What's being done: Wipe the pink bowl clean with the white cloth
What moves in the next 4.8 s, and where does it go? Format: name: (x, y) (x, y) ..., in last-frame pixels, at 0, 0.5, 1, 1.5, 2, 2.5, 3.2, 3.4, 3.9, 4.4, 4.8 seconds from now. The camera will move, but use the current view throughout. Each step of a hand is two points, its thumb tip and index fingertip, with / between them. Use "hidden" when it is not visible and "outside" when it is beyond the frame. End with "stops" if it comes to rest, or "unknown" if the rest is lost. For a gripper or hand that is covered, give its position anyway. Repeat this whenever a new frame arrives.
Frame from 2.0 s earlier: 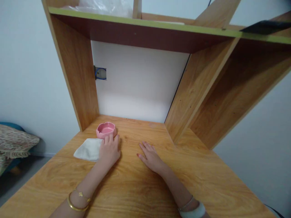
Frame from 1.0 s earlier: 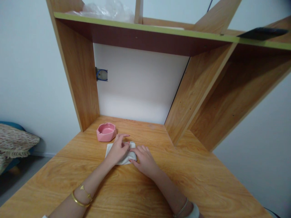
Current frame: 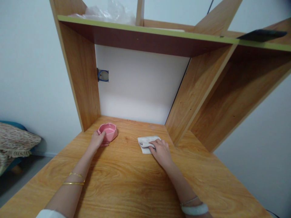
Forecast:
pink faceted bowl: (108, 133) (130, 141) (132, 149) (136, 148) (138, 146) (139, 143) (139, 147) (139, 144) (139, 143) (138, 147) (139, 144)
white cloth: (148, 144) (148, 141) (145, 141) (145, 148) (147, 149) (147, 148) (148, 151) stops
left hand: (106, 131)/(102, 130) (124, 141)/(124, 135) (133, 144)/(131, 136) (138, 149)/(136, 134) (141, 153)/(134, 134) (142, 154)/(134, 136) (140, 156)/(134, 135) (141, 154)/(131, 134) (141, 154)/(134, 135) (140, 156)/(136, 135) (140, 153)/(131, 134)
right hand: (150, 147)/(149, 144) (154, 141)/(150, 138) (142, 147)/(140, 142) (144, 145)/(152, 134) (149, 146)/(151, 137) (147, 145)/(154, 135) (148, 146)/(151, 136) (149, 145)/(153, 135) (148, 144)/(155, 134) (148, 146)/(153, 134) (150, 145)/(152, 136)

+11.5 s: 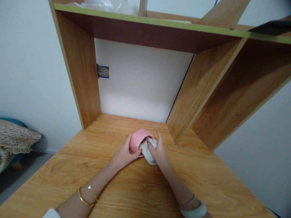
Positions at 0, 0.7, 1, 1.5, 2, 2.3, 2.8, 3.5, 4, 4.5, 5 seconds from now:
left hand: (141, 150)/(135, 134) (138, 151)/(135, 131) (142, 152)/(132, 130) (141, 150)/(135, 135) (138, 151)/(136, 134) (140, 148)/(133, 130) (140, 149)/(134, 132) (138, 150)/(135, 133) (143, 152)/(134, 133) (140, 154)/(136, 135) (134, 146)/(133, 137)

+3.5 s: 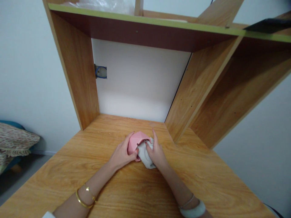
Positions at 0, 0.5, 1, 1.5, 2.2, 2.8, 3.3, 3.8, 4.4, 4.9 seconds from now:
pink faceted bowl: (137, 144) (141, 139) (139, 143) (136, 143) (126, 133) (135, 135) (144, 138) (165, 136) stops
white cloth: (146, 154) (148, 152) (148, 153) (147, 151) (145, 154) (134, 162) stops
left hand: (137, 150)/(133, 133) (141, 152)/(133, 133) (139, 154)/(135, 135) (133, 146)/(132, 137) (120, 134)/(120, 139) (131, 138)/(128, 133) (136, 145)/(133, 134) (131, 144)/(135, 144) (129, 143)/(133, 142) (125, 142)/(129, 142)
right hand: (148, 144)/(153, 130) (149, 141)/(155, 131) (150, 142)/(156, 129) (149, 141)/(155, 129) (152, 140)/(150, 143) (146, 140)/(147, 133) (153, 140)/(151, 133) (173, 137)/(174, 132) (174, 138)/(173, 135) (176, 137)/(174, 135)

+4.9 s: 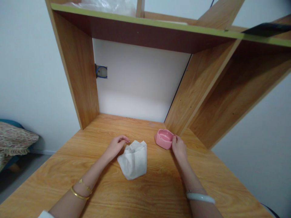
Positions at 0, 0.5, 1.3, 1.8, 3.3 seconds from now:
white cloth: (133, 160) (133, 160) (134, 162) (132, 158) (149, 153)
left hand: (125, 142)/(129, 142) (121, 158)/(128, 151) (124, 161)/(126, 152) (126, 152)/(128, 147) (139, 151)/(139, 141)
right hand: (175, 137)/(173, 135) (161, 136)/(158, 132) (147, 153)/(137, 148) (146, 154)/(136, 145) (157, 145)/(155, 144)

